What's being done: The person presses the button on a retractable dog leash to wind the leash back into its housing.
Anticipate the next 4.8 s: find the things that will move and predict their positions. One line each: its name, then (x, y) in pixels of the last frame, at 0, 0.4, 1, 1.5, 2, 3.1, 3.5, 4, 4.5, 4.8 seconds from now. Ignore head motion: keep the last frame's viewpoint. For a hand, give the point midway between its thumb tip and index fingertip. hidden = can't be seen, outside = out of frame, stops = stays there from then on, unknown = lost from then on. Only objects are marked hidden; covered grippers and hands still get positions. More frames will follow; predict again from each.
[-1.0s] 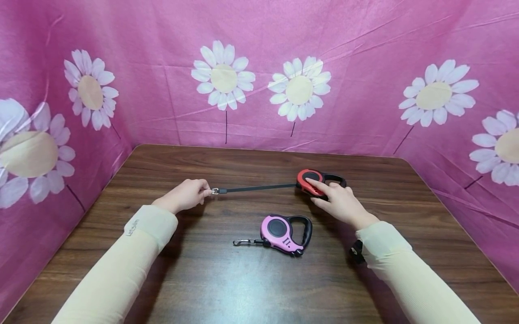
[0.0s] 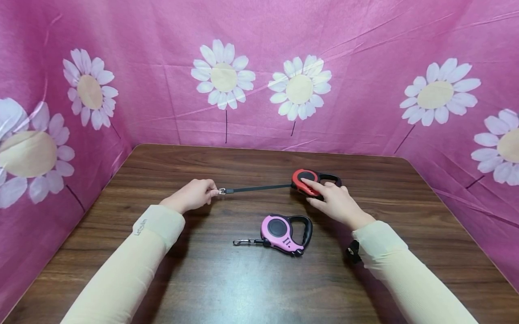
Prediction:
red retractable dog leash: (307, 182) (305, 183) (302, 183) (299, 183) (297, 184) (289, 185) (285, 186) (282, 187) stops
left hand: (219, 196) (221, 196) (226, 196) (229, 197) (235, 196) (243, 195) (246, 196) (251, 197) stops
right hand: (311, 190) (310, 191) (306, 191) (304, 192) (301, 193) (293, 194) (289, 195) (285, 196) stops

